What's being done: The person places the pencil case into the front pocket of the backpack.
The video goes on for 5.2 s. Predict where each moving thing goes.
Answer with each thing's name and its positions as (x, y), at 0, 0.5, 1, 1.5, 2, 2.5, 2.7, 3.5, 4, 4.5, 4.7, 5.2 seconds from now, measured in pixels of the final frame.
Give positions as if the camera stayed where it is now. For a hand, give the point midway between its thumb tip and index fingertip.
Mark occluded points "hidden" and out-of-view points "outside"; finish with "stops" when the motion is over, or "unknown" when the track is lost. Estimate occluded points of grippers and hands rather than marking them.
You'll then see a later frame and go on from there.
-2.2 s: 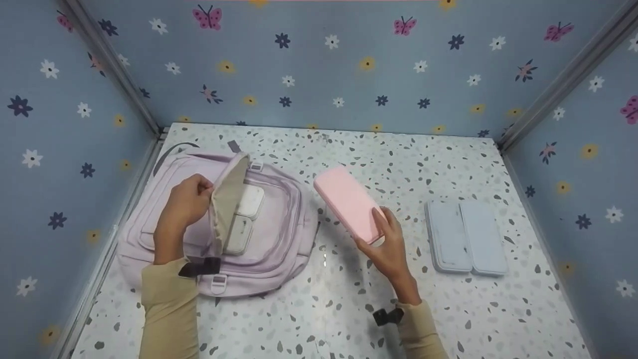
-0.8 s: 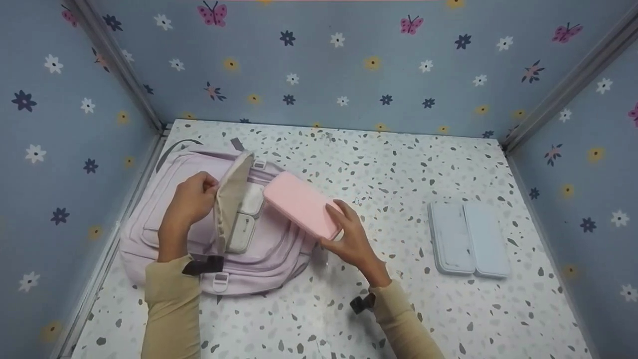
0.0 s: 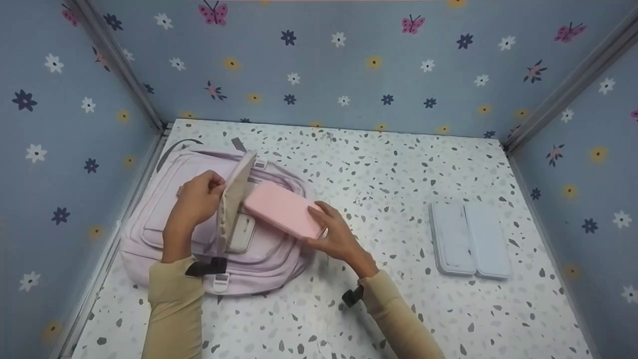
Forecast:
pink pencil case: (284, 210) (277, 206) (272, 202) (263, 199) (259, 198) (263, 198) (264, 197) (254, 195) stops
left hand: (216, 181) (219, 180) (223, 180) (228, 180) (226, 180) (224, 181) (224, 180) (229, 180) (228, 181) stops
right hand: (300, 218) (293, 212) (290, 204) (273, 199) (265, 199) (274, 199) (277, 200) (263, 199) (267, 199) (276, 196) (280, 194) (295, 191)

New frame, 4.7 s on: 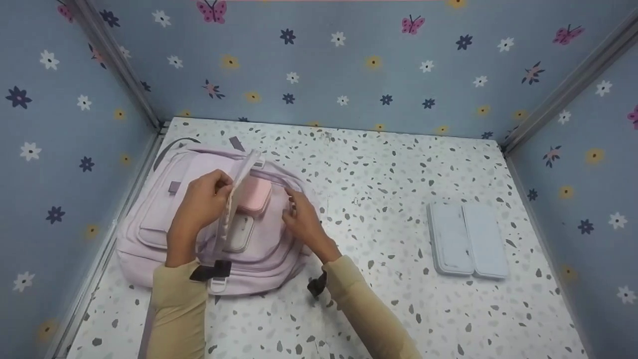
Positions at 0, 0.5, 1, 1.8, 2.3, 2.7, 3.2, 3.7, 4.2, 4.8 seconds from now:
right hand: (279, 194) (293, 191) (309, 186) (339, 186) (357, 188) (371, 189) (389, 193) (402, 197) (415, 204) (433, 214)

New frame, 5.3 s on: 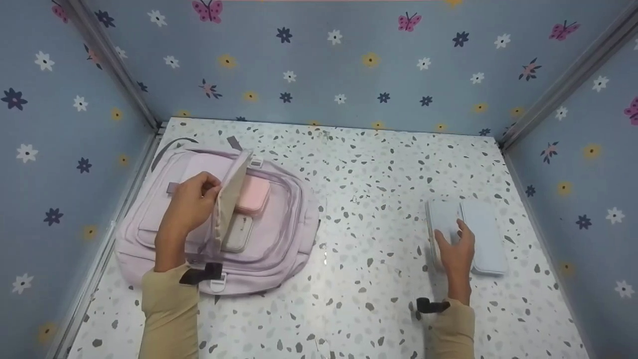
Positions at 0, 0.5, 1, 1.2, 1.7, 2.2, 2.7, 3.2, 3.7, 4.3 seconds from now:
light blue printed pencil case: (446, 223) (446, 223) (451, 233) (452, 235) (452, 236) (451, 235) (454, 223) (451, 220) (446, 216) (432, 210)
right hand: (440, 220) (448, 228) (448, 237) (445, 242) (441, 247) (444, 244) (446, 237) (446, 232) (441, 229) (429, 224)

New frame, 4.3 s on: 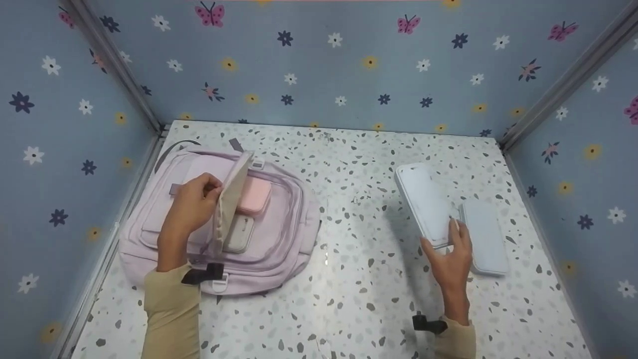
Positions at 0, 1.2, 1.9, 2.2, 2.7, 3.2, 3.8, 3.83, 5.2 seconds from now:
light blue printed pencil case: (427, 205) (383, 203) (350, 214) (339, 214) (321, 222) (298, 234) (283, 243) (282, 242) (260, 235)
right hand: (430, 224) (396, 223) (366, 227) (358, 229) (341, 235) (319, 245) (303, 251) (302, 251) (270, 238)

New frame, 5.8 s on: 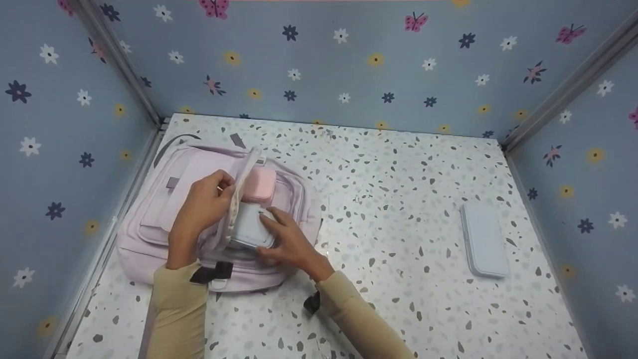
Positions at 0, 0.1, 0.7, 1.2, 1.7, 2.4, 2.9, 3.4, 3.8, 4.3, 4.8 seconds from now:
right hand: (253, 227) (249, 226) (263, 227) (268, 243) (250, 241) (272, 230) (307, 219) (342, 214) (361, 217) (381, 221) (400, 223)

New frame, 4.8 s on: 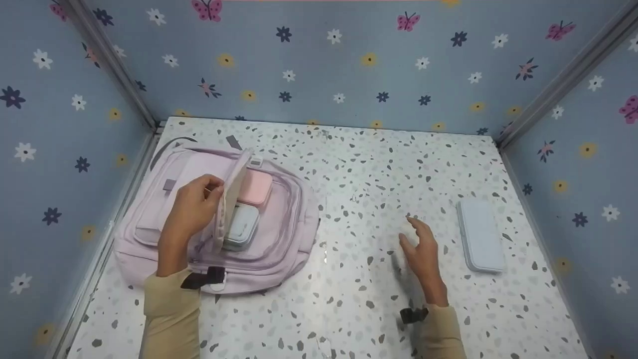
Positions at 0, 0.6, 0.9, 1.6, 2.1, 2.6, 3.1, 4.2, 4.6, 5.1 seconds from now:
plain light blue pencil case: (480, 234) (480, 234) (480, 234) (480, 232) (480, 232) (480, 232) (482, 232) (462, 213) (451, 207) (427, 200)
right hand: (397, 221) (431, 225) (444, 229) (470, 238) (478, 244) (477, 244) (479, 243) (462, 226) (452, 222) (430, 216)

